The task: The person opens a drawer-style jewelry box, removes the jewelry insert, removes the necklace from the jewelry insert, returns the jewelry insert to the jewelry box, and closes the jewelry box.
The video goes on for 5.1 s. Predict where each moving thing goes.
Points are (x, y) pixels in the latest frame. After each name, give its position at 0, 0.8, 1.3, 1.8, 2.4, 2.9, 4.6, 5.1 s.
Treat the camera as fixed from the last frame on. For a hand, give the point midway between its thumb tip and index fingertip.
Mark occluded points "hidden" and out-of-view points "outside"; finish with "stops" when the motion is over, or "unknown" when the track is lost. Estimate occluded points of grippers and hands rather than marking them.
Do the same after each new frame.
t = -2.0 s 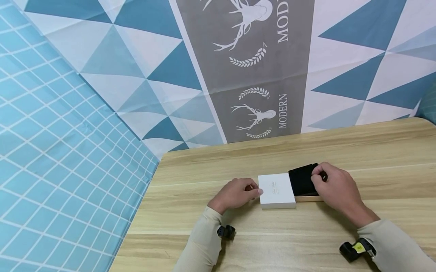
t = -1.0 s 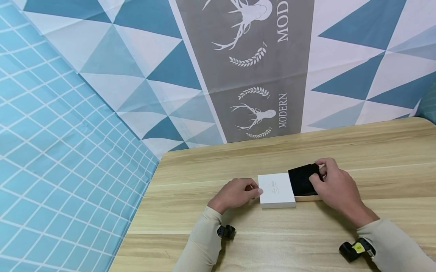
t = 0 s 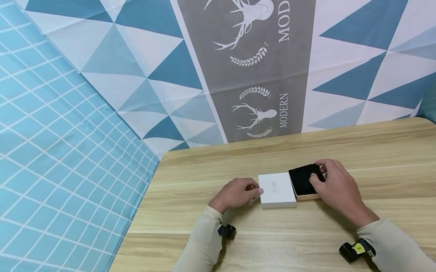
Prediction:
right hand: (314, 170) (314, 172) (314, 173) (313, 175) (313, 176) (312, 178) (316, 181) (316, 183)

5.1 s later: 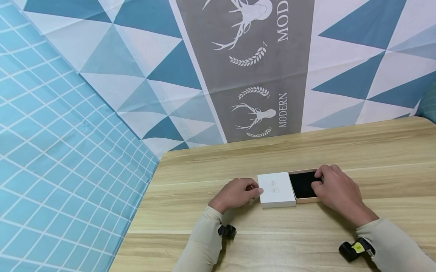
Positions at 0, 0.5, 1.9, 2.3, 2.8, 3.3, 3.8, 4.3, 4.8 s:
black jewelry insert: (305, 184) (305, 186) (303, 186) (301, 186) (299, 186) (297, 186) stops
tan jewelry box drawer tray: (307, 187) (305, 188) (303, 189) (302, 189) (301, 189) (299, 189) stops
right hand: (315, 183) (317, 186) (313, 185) (310, 185) (307, 184) (303, 183) (299, 179) (296, 180) (295, 180)

